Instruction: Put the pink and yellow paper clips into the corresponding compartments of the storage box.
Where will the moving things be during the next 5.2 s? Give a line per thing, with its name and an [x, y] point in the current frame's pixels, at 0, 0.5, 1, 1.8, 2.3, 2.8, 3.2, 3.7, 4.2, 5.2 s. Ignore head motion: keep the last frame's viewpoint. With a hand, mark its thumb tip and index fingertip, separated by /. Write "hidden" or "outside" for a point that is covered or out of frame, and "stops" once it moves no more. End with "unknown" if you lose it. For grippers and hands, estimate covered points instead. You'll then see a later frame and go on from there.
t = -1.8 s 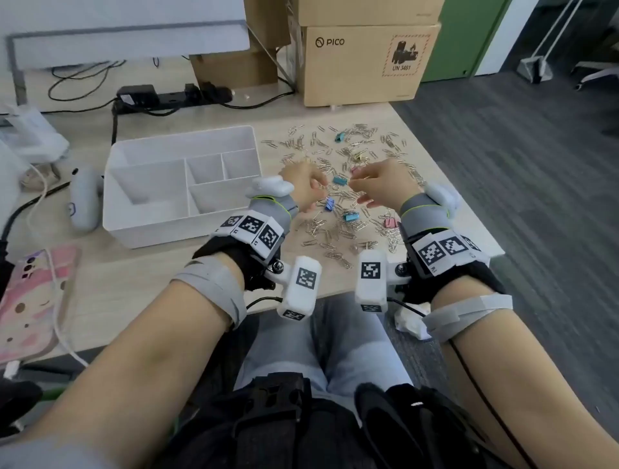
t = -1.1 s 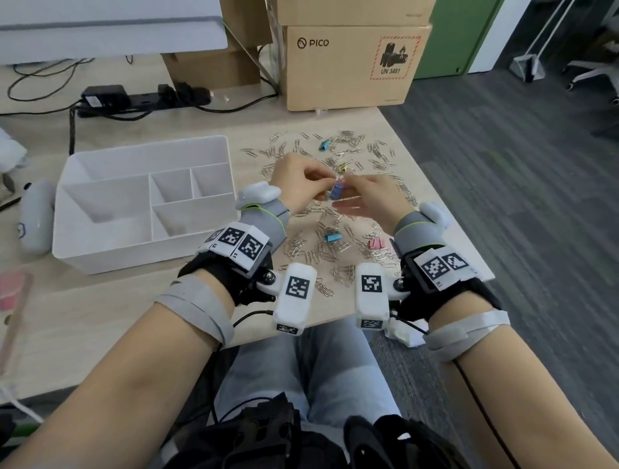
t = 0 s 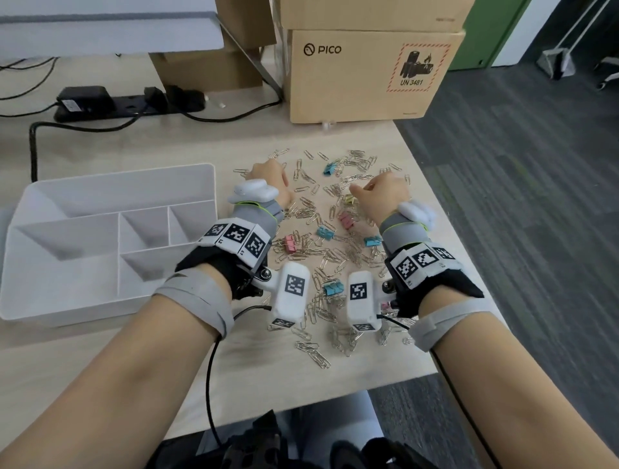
yellow binder clip: [350, 200] [339, 192] [311, 211] hidden hidden hidden hidden hidden hidden hidden
yellow binder clip: hidden [309, 190] [303, 213] hidden hidden hidden [161, 234] stops
left hand: [290, 196]/[288, 189] [318, 178]/[307, 179] [317, 198]/[306, 200] [170, 229]/[150, 227] [169, 240]/[157, 236] [168, 212]/[162, 207] [284, 238]/[285, 225] [278, 236]/[292, 233] [341, 230]/[342, 219] [351, 215]/[348, 206]
right hand: [354, 185]/[367, 201] [346, 181]/[345, 190] [317, 192]/[324, 208] [207, 205]/[194, 223] [193, 221]/[191, 217] [217, 198]/[216, 201] [325, 221]/[322, 227] [348, 248]/[343, 256] [351, 218]/[333, 233] [405, 229]/[395, 218]

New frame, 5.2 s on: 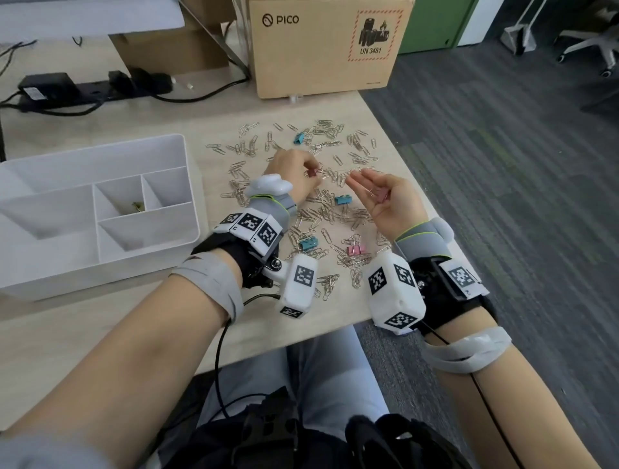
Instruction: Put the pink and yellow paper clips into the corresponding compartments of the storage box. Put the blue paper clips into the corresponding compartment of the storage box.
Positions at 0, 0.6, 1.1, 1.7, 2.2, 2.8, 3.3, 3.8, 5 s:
pink binder clip: [315, 172] [382, 208] [404, 236] [351, 225] [260, 215] [133, 201] [117, 148] hidden hidden
pink binder clip: [355, 250] [355, 250] [356, 251] [355, 222] [261, 212] [132, 199] [116, 148] hidden hidden
left hand: [321, 176]/[318, 169] [378, 205]/[370, 184] [366, 249]/[363, 240] [352, 212]/[348, 206] [243, 190]/[244, 192] [16, 228]/[35, 202] [35, 217]/[50, 186] [41, 214]/[58, 186] [294, 235]/[290, 221]
right hand: [371, 183]/[360, 172] [373, 189]/[365, 191] [398, 212]/[395, 218] [351, 195]/[331, 196] [278, 202]/[276, 210] [104, 211]/[105, 213] [94, 157]/[97, 160] [107, 169]/[108, 164] [315, 206]/[310, 214]

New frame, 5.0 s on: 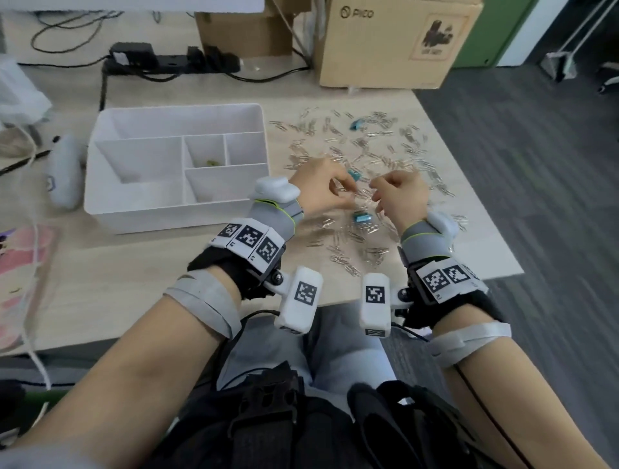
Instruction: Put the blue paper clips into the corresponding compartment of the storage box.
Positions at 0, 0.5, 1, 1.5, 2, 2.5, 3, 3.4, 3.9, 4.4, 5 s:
teal binder clip: [356, 125] [356, 125] [356, 125] [356, 125] [356, 125] [356, 125] [356, 125] [356, 125] [356, 125] [361, 129] [391, 126]
teal binder clip: [354, 175] [354, 175] [353, 174] [353, 172] [376, 155] [427, 177] [446, 188] [429, 176] [423, 150] [422, 147] [407, 155]
teal binder clip: [400, 185] [400, 185] [400, 185] [400, 185] [400, 185] [400, 185] [402, 184] [417, 154] [417, 147] [417, 143] [398, 150]
teal binder clip: [363, 218] [381, 203] [401, 187] [415, 184] [414, 179] [431, 187] [444, 189] [426, 176] [423, 150] [422, 145] [408, 149]
left hand: [358, 205]/[354, 193] [371, 203]/[369, 201] [392, 163]/[393, 160] [363, 179]/[365, 175] [380, 146]/[378, 147] [415, 151]/[417, 149] [405, 177]/[407, 175] [417, 143]/[420, 143] [381, 111]/[387, 107] [366, 128]/[373, 126] [392, 116]/[394, 112]
right hand: [376, 183]/[370, 190] [386, 194]/[385, 203] [394, 169]/[390, 172] [406, 173]/[403, 164] [407, 165]/[409, 160] [428, 164]/[424, 167] [444, 167]/[447, 177] [428, 155]/[410, 155] [419, 128]/[416, 133] [415, 124]/[418, 130] [408, 130]/[391, 131]

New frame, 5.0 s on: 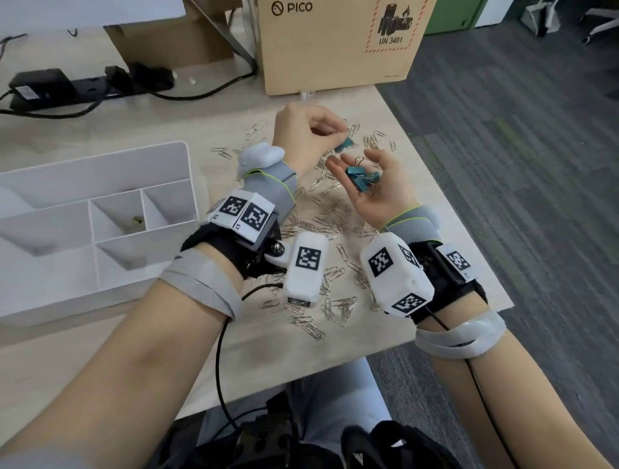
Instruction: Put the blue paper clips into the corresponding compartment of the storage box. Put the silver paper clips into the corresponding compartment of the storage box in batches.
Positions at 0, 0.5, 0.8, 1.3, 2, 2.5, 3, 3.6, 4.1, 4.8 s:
teal binder clip: [343, 145] [325, 180] [271, 204] [132, 232] hidden hidden hidden hidden hidden hidden
teal binder clip: [366, 179] [334, 191] hidden hidden hidden hidden hidden hidden hidden hidden
teal binder clip: [355, 172] [333, 187] hidden hidden hidden [62, 251] stops
teal binder clip: [360, 184] [334, 201] [279, 213] [183, 233] [37, 263] [43, 289] stops
bunch of silver paper clips: hidden hidden hidden hidden hidden hidden hidden [325, 223] [325, 223] [341, 220]
left hand: [341, 137]/[343, 131] [305, 153]/[305, 150] [209, 176]/[216, 171] [22, 239]/[47, 207] outside/[4, 215] outside/[9, 211] [127, 226]/[153, 201] [298, 262]/[281, 216] [321, 262]/[298, 219] [347, 242]/[313, 193]
right hand: [362, 150]/[342, 154] [315, 165]/[316, 174] [253, 190]/[263, 204] [95, 227]/[111, 238] [38, 277]/[41, 265] [37, 234]/[40, 238] [206, 225]/[198, 236] [352, 241]/[361, 219] [353, 257]/[364, 231] [378, 245]/[364, 221]

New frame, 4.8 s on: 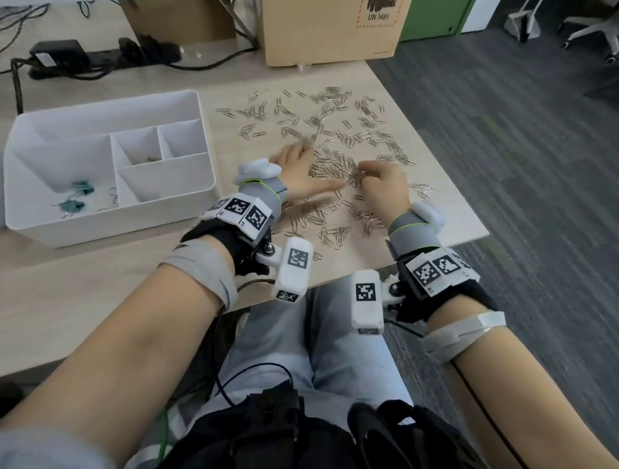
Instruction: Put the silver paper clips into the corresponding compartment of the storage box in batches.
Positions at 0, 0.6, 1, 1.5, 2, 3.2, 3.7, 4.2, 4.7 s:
bunch of silver paper clips: [336, 166] [339, 170] [339, 160] [341, 138] [352, 139] [379, 172] [379, 186] [376, 188] [371, 182]
left hand: [341, 183]/[310, 145] [354, 185]/[347, 169] [340, 167]/[336, 162] [357, 129]/[354, 125] [295, 98]/[290, 88] [334, 184]/[337, 176] [340, 247]/[340, 185] [330, 198]/[330, 183] [327, 183]/[326, 175]
right hand: [369, 183]/[356, 166] [359, 177]/[348, 165] [364, 155]/[356, 153] [345, 123]/[329, 116] [346, 122]/[337, 122] [376, 153]/[364, 151] [377, 166]/[364, 164] [374, 169]/[361, 166] [372, 162]/[355, 161]

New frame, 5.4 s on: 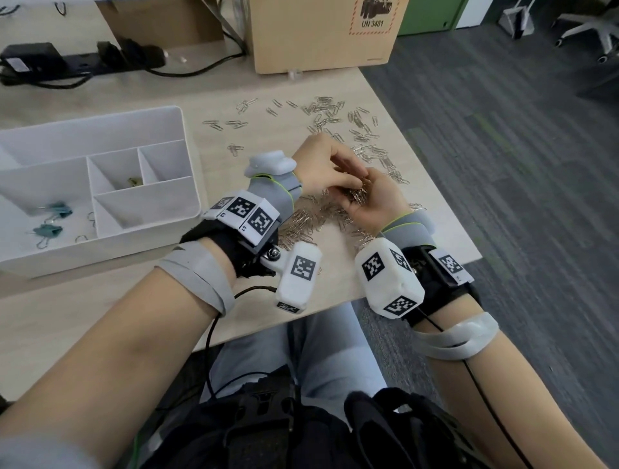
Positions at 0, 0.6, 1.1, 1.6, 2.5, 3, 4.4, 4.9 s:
bunch of silver paper clips: [359, 194] [384, 193] [356, 205] [345, 212] [336, 196] [329, 195] [159, 201] [159, 202]
left hand: [359, 184]/[365, 172] [365, 207]/[359, 188] [317, 219]/[314, 211] [303, 241]/[303, 215] [324, 182]/[320, 172] [328, 186]/[332, 171] [106, 168]/[123, 154] [105, 169]/[123, 156]
right hand: [347, 174]/[337, 165] [376, 177]/[372, 171] [347, 189]/[342, 188] [339, 198]/[331, 197] [332, 178]/[327, 178] [311, 179]/[306, 169] [149, 187]/[122, 195] [146, 189]/[141, 199]

